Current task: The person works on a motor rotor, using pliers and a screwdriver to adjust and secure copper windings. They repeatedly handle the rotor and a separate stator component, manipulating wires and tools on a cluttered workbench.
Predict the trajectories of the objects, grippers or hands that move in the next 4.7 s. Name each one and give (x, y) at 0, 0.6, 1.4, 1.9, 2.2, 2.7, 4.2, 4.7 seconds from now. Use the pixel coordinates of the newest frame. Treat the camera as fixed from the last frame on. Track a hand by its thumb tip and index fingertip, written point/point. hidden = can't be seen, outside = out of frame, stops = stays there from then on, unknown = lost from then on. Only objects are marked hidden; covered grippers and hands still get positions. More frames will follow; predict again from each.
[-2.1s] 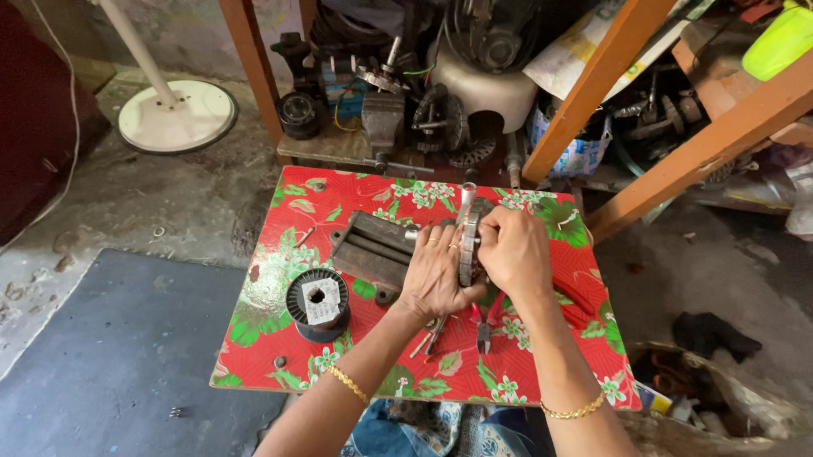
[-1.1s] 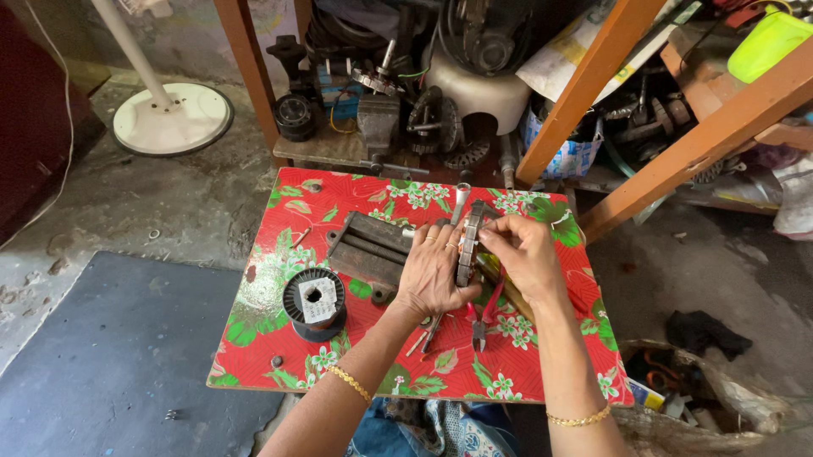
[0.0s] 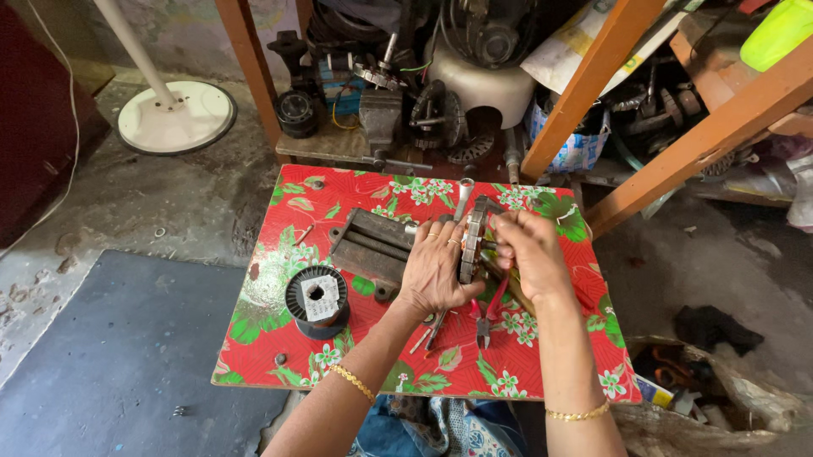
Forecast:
round metal motor stator with shaft and copper windings: (473, 239) (475, 240) (490, 226) (480, 223) (480, 222) (457, 234) stops
left hand: (483, 287)/(466, 213) (483, 287)/(469, 214) (499, 275)/(482, 206) (479, 275)/(477, 193) (481, 273)/(480, 198) (473, 297)/(451, 201) (436, 228)/(442, 224) (475, 251)/(451, 229)
right hand: (498, 222)/(497, 229) (487, 225)/(508, 199) (489, 202)/(491, 174) (486, 197)/(496, 178) (489, 196)/(490, 186) (537, 212)/(502, 200) (471, 234)/(468, 239) (472, 233)/(470, 240)

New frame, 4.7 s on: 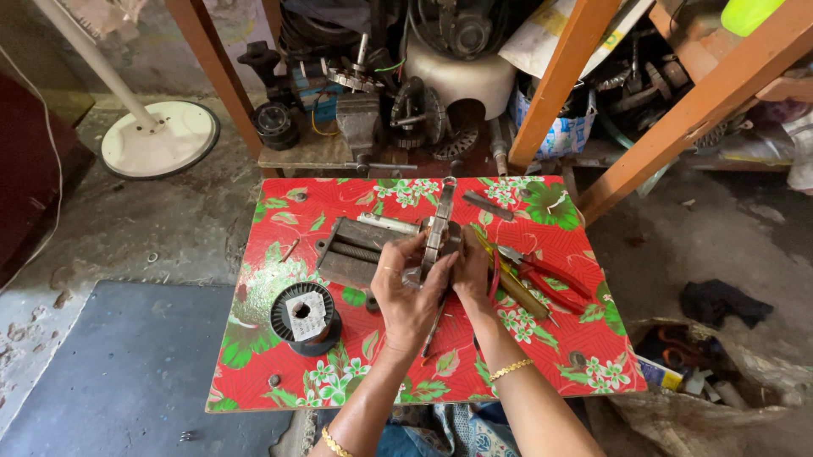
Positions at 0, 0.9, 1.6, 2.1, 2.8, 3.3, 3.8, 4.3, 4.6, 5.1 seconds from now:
left hand: (450, 258)/(423, 238) (441, 253)/(423, 231) (441, 264)/(422, 237) (438, 262)/(422, 240) (438, 264)/(420, 240) (438, 266)/(421, 240) (444, 271)/(419, 251) (440, 275)/(417, 248) (437, 266)/(417, 240) (444, 252)/(424, 246)
right hand: (455, 235)/(455, 242) (450, 238)/(456, 248) (443, 249)/(447, 227) (445, 252)/(453, 227) (444, 251)/(450, 227) (448, 245)/(448, 225) (421, 240)/(450, 191) (411, 240)/(429, 186) (413, 203)/(427, 174) (419, 214)/(434, 166)

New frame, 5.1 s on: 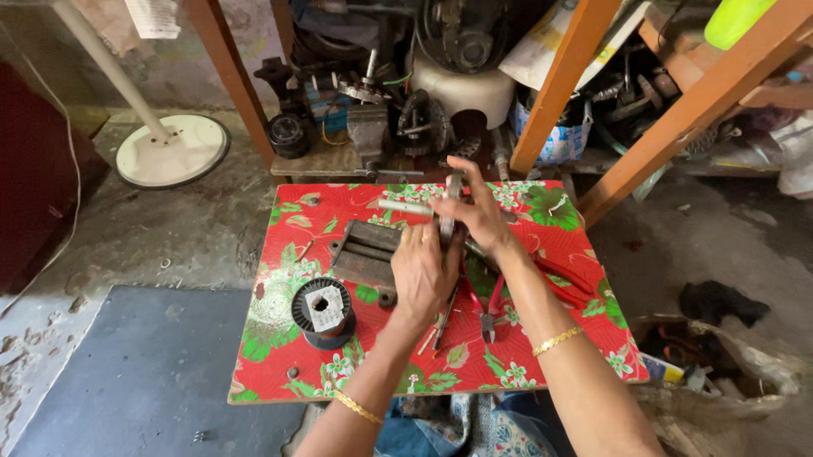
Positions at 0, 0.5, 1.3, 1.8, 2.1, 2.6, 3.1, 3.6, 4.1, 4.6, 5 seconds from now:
left hand: (458, 239)/(439, 234) (464, 198)/(437, 207) (457, 252)/(429, 229) (450, 251)/(435, 229) (449, 254)/(434, 227) (452, 256)/(434, 222) (451, 258)/(432, 225) (457, 253)/(438, 236) (450, 258)/(439, 238) (454, 258)/(434, 239) (439, 232)/(440, 225)
right hand: (434, 202)/(446, 159) (454, 160)/(449, 180) (465, 164)/(444, 175) (454, 247)/(461, 235) (453, 241)/(457, 233) (455, 240)/(464, 228) (457, 242)/(473, 227) (422, 223)/(447, 161) (449, 184)/(448, 155) (455, 188)/(448, 166) (461, 180)/(453, 164)

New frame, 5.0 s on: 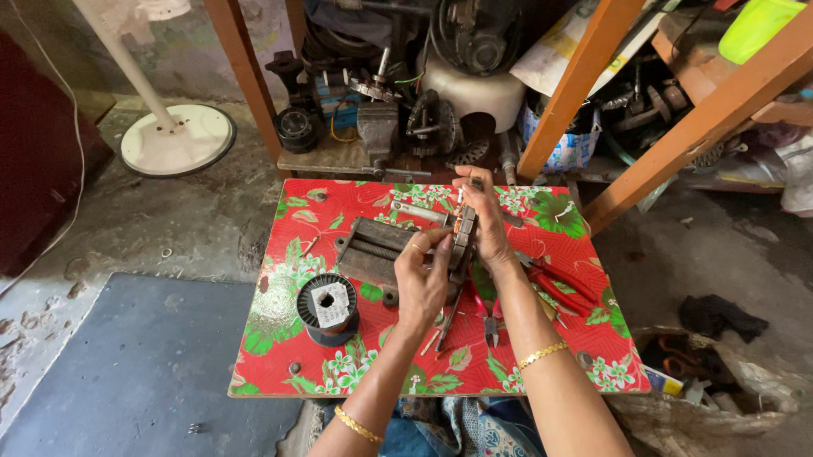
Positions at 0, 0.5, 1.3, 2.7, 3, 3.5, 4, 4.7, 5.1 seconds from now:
left hand: (447, 240)/(447, 233) (451, 237)/(453, 230) (450, 238)/(451, 234) (454, 230)/(450, 238) (454, 223)/(453, 236) (453, 227)/(450, 238) (462, 265)/(446, 233) (463, 245)/(442, 214) (463, 246)/(438, 235)
right hand: (471, 190)/(462, 173) (471, 193)/(463, 175) (475, 192)/(463, 176) (479, 190)/(466, 175) (476, 190)/(463, 175) (475, 190)/(463, 175) (474, 190)/(463, 162) (467, 229)/(471, 228) (472, 241)/(475, 233)

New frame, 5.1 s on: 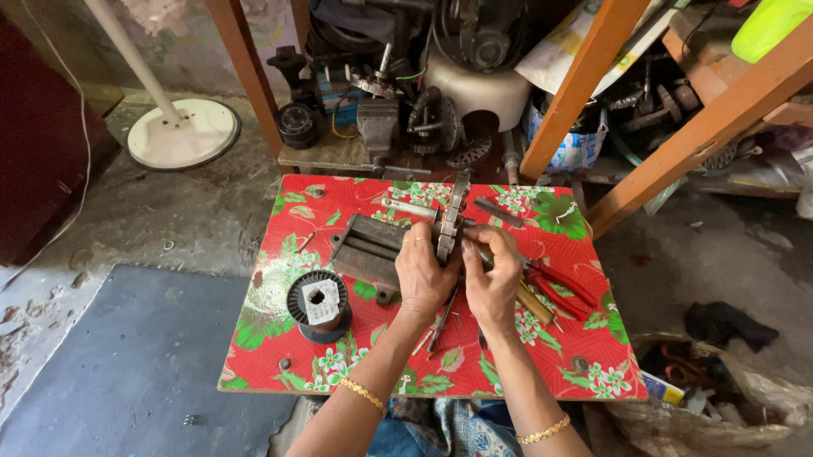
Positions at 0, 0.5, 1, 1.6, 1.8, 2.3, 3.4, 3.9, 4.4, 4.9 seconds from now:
round metal motor stator with shaft and copper windings: (451, 220) (450, 220) (450, 219) (451, 219) (450, 220) (452, 220) (460, 227) (448, 243) (462, 221) (454, 216)
right hand: (467, 241)/(470, 233) (462, 234)/(460, 230) (467, 233)/(468, 228) (468, 221)/(470, 221) (464, 220)/(466, 219) (461, 229)/(469, 227) (458, 164)/(463, 175) (420, 202)/(423, 204) (503, 168)/(504, 178) (500, 214)/(504, 226)

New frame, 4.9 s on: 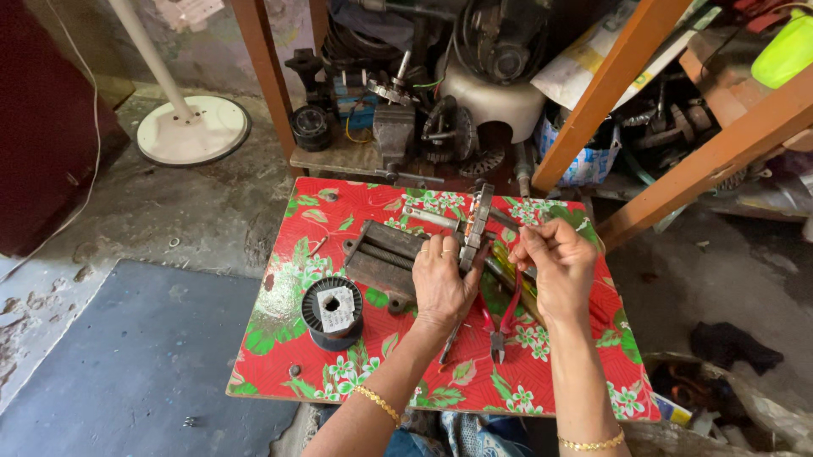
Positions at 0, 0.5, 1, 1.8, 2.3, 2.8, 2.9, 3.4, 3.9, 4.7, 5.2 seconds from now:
left hand: (483, 253)/(456, 251) (480, 254)/(455, 251) (481, 255)/(456, 251) (478, 256)/(454, 253) (464, 258)/(442, 240) (473, 222)/(474, 221) (452, 207)/(458, 213) (430, 187)/(437, 198) (458, 210)/(457, 218) (462, 228)/(459, 234) (460, 221)/(460, 228)
right hand: (525, 229)/(528, 242) (491, 233)/(497, 236) (493, 223)/(498, 236) (491, 207)/(500, 215) (493, 203)/(501, 203) (507, 197)/(503, 195) (529, 185)/(517, 183) (479, 250)/(479, 246) (480, 245)/(481, 246) stops

